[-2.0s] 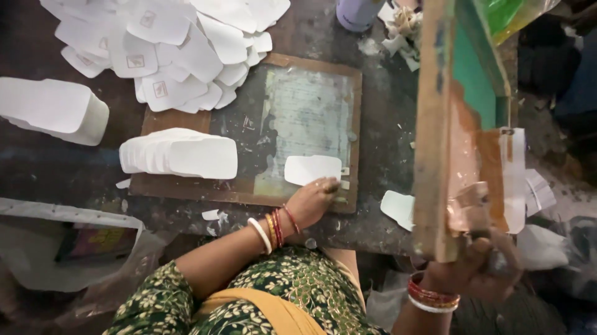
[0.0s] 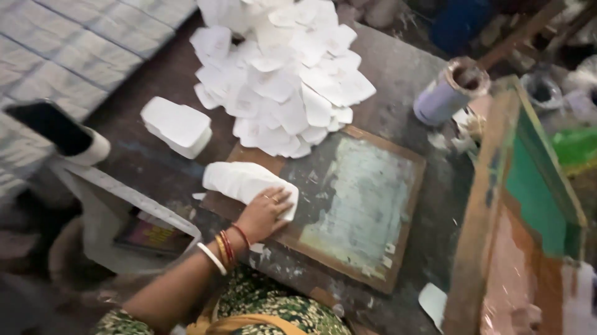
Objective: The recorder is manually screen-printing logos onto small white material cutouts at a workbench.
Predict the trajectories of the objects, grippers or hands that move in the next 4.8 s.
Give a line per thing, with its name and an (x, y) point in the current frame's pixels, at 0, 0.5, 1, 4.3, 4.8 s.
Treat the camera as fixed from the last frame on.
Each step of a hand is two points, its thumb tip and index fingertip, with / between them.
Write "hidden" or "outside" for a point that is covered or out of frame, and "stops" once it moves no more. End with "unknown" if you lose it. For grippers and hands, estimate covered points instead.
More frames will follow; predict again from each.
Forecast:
white cutout: (272, 196) (357, 209) (359, 232) hidden hidden
left hand: (289, 224)/(292, 206) (369, 239)/(378, 230) (369, 266)/(377, 259) stops

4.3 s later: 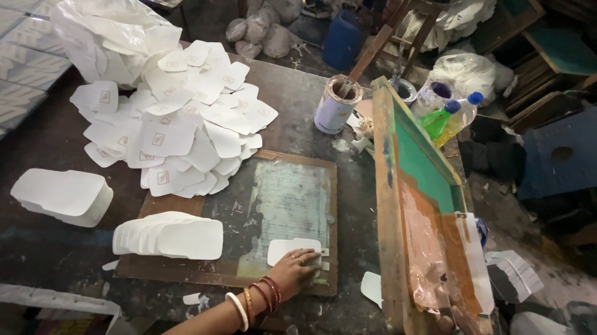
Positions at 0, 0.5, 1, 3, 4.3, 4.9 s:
wooden screen-printing frame with green mesh: hidden hidden (424, 203) hidden (429, 200) (381, 235)
small ink-covered squeegee: hidden hidden (427, 277) hidden (458, 285) (355, 272)
white cutout: (190, 238) (190, 238) (190, 238) (193, 240) (298, 251) (277, 254)
left hand: (312, 278)/(320, 267) (314, 275)/(318, 269) (319, 294)/(321, 291) (219, 267)/(217, 247) (317, 274)/(323, 267) (292, 314)/(273, 300)

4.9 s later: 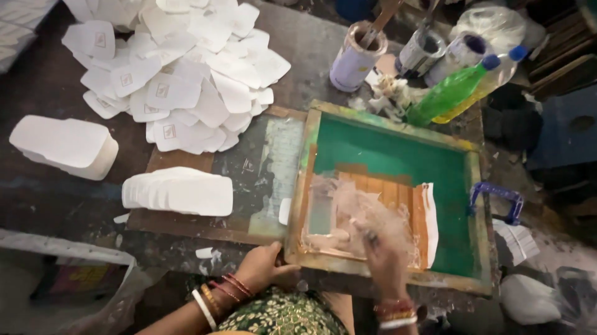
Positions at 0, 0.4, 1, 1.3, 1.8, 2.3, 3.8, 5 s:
wooden screen-printing frame with green mesh: (392, 195) (385, 190) (381, 188) (399, 175) hidden hidden (380, 193) (426, 169)
small ink-covered squeegee: (362, 231) (324, 213) (324, 248) (381, 253) hidden hidden (313, 246) (442, 261)
white cutout: (285, 211) (285, 211) (285, 211) (304, 216) hidden hidden hidden hidden
white cutout: (201, 195) (201, 195) (201, 195) (201, 195) (192, 189) (279, 213) (195, 78) (195, 78)
white cutout: hidden hidden hidden hidden hidden (185, 200) (185, 200) (215, 203)
left hand: (297, 267)/(277, 253) (294, 269)/(274, 256) (298, 277)/(286, 265) (291, 215)/(284, 198) (235, 201)/(229, 179) (296, 238)/(305, 226) (291, 272)/(278, 258) (236, 226)/(240, 217)
right hand: (364, 237)/(362, 227) (324, 219)/(330, 222) (324, 259)/(328, 251) (385, 271)/(390, 266) unknown

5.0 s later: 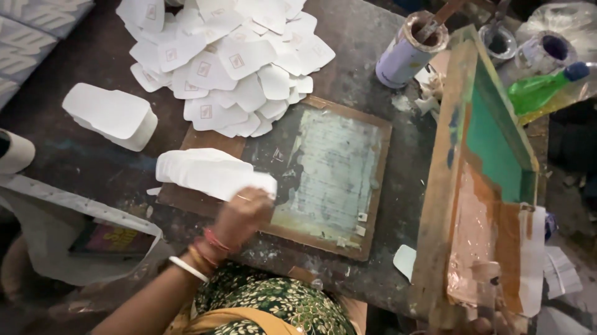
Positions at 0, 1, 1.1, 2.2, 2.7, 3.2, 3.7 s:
wooden screen-printing frame with green mesh: (483, 181) (435, 185) (428, 191) hidden hidden hidden (483, 171)
small ink-covered squeegee: (487, 284) (371, 248) (360, 245) hidden hidden hidden (483, 274)
white cutout: (248, 185) (315, 203) (315, 203) (336, 209) hidden hidden hidden
white cutout: hidden (222, 173) (222, 173) (222, 173) (225, 175) (325, 191) (328, 205)
left hand: (264, 210)/(270, 202) (324, 253)/(323, 256) (320, 244)/(316, 251) (319, 193)/(317, 189) (250, 200)/(247, 186) (338, 218)/(347, 208) (337, 239)/(351, 230)
right hand: (462, 287)/(478, 288) (376, 258)/(380, 249) (363, 254)/(365, 244) unknown

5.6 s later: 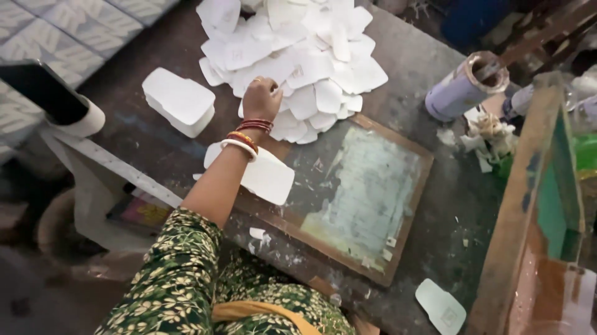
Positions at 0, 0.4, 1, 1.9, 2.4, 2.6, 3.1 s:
wooden screen-printing frame with green mesh: hidden hidden hidden (539, 235) (539, 237) (539, 237) (479, 223)
small ink-covered squeegee: hidden hidden hidden outside outside outside (430, 294)
white cutout with printed logo: hidden hidden (334, 208) (356, 229) stops
left hand: (283, 91)/(277, 87) (296, 98)/(296, 95) (327, 215)/(329, 207) (360, 262)/(369, 264) (367, 258)/(369, 258) (366, 259)/(370, 258) (352, 287)/(351, 286)

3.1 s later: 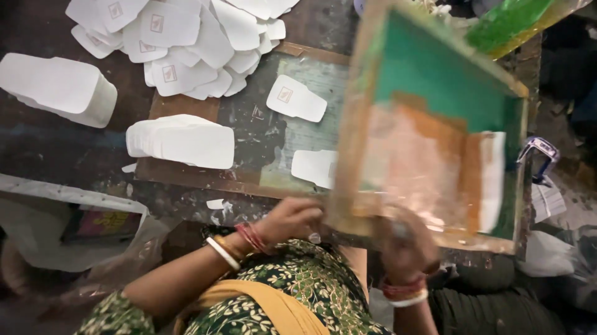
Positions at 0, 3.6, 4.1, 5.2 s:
small ink-covered squeegee: (396, 212) hidden hidden (413, 231)
white cutout: hidden (268, 189) (324, 156) (312, 172)
left hand: (324, 229)/(324, 227) (244, 147)/(245, 143) (338, 184)/(346, 173) (319, 222)/(325, 220)

